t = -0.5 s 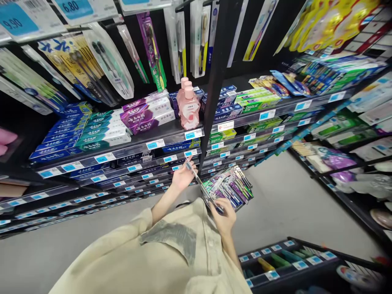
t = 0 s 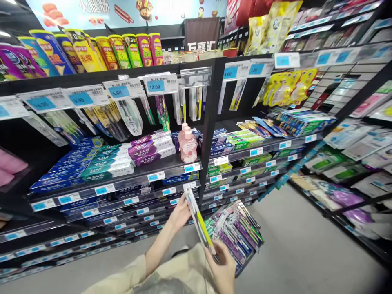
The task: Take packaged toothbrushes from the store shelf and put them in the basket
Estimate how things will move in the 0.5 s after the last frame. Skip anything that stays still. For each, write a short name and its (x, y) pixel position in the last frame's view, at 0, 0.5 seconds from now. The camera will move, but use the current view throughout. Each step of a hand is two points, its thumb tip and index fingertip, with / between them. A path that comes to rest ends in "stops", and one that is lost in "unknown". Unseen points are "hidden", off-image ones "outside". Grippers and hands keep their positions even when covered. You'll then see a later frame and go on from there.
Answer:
left hand: (189, 199)/(189, 191) (198, 203)/(198, 196)

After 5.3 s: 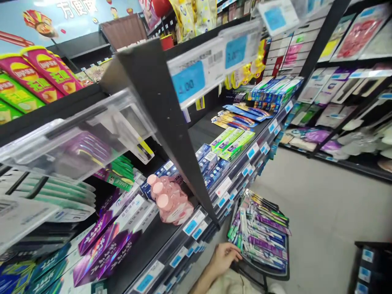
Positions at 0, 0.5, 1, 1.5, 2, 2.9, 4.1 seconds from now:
pink and green toothbrush pack: hidden hidden hidden hidden (251, 206) (253, 199) (288, 214)
left hand: (239, 252)/(245, 254) (245, 274)/(242, 268) (265, 284)/(259, 280) (270, 254)/(266, 254) (253, 216)/(253, 217) (256, 203)/(253, 198) (291, 223)/(287, 219)

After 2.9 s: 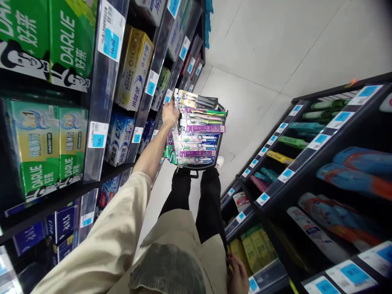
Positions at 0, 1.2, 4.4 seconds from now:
pink and green toothbrush pack: (176, 106) (176, 142) outside
left hand: (180, 111)/(176, 105) (179, 158)/(173, 155) outside
right hand: (233, 258)/(230, 255) (240, 258)/(236, 251) outside

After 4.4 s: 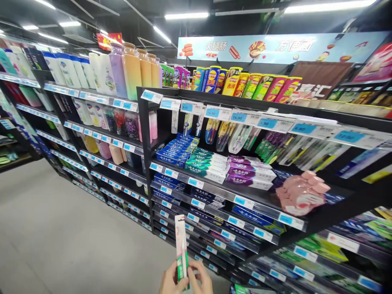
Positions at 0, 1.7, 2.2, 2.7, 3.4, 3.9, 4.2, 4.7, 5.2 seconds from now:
pink and green toothbrush pack: (181, 249) hidden hidden (239, 250) (290, 171) (286, 161) (274, 157) (258, 142) hidden

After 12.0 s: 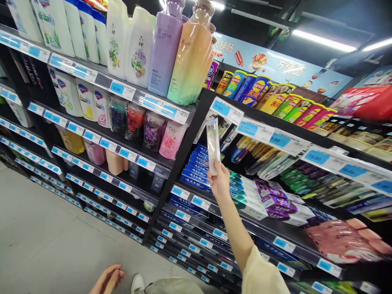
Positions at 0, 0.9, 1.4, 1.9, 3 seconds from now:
slim white toothbrush pack: (213, 145) (201, 130) (201, 130) (201, 130) hidden
right hand: (216, 159)/(211, 160) (202, 147)/(202, 150) outside outside outside

